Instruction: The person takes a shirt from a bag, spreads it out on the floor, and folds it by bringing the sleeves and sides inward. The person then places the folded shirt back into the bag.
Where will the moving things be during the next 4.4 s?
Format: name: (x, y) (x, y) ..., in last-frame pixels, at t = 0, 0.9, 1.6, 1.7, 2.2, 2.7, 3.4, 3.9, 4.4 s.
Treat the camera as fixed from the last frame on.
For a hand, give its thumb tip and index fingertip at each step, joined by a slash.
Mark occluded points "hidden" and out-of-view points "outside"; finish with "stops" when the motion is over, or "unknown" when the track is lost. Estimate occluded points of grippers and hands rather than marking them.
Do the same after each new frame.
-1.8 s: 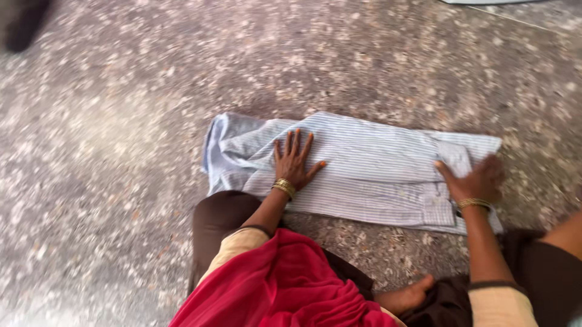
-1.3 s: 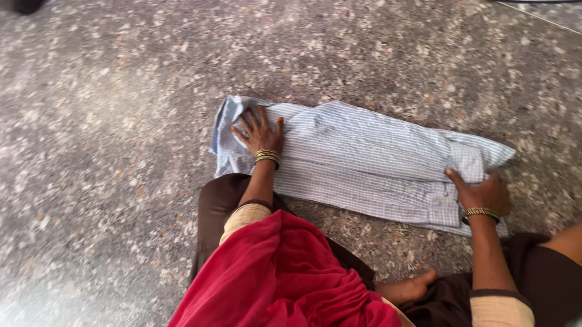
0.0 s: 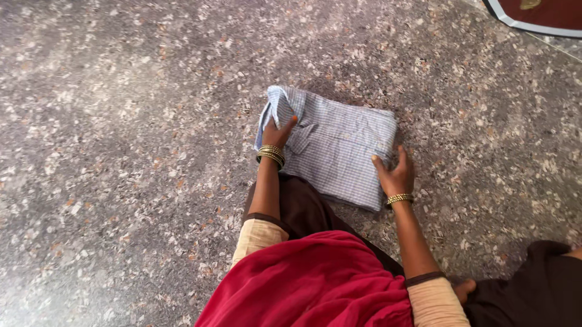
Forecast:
light blue checked shirt: (332, 145) (428, 194) (428, 196) (429, 197) (434, 199) (430, 200) (424, 195) stops
left hand: (292, 118)/(280, 115) (375, 133)/(374, 125) (375, 144)/(378, 137) (369, 144)/(373, 140) (392, 152)/(409, 143) (374, 170)/(375, 169) (360, 149)/(356, 150) (379, 195)/(366, 195) (348, 161)/(339, 156)
right hand: (370, 156)/(396, 142) (459, 243)/(470, 232) (471, 237)/(476, 231) (471, 236)/(476, 230) (477, 236)/(479, 230) (478, 237)/(478, 234) (481, 237)/(481, 233) (480, 236)/(481, 232) (486, 231)/(488, 227)

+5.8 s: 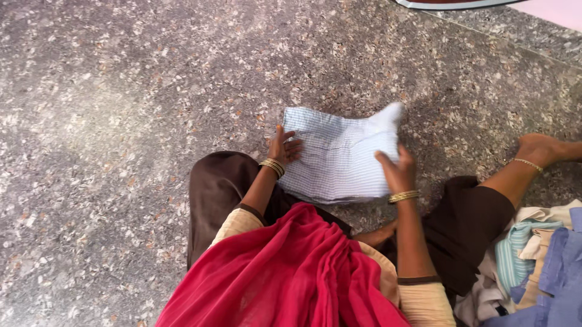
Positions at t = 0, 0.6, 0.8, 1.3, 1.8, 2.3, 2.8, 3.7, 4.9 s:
light blue checked shirt: (340, 154) (313, 149) (316, 145) (313, 156) (350, 169) outside outside outside outside
left hand: (281, 127)/(294, 133) (300, 139)/(302, 136) (306, 140)/(299, 138) (300, 142)/(290, 143) (345, 164)/(347, 168) (483, 292)/(504, 303) outside outside outside
right hand: (375, 153)/(383, 144) (337, 179)/(355, 168) (319, 169)/(341, 151) (315, 182)/(344, 165) (357, 195)/(383, 188) outside outside outside outside

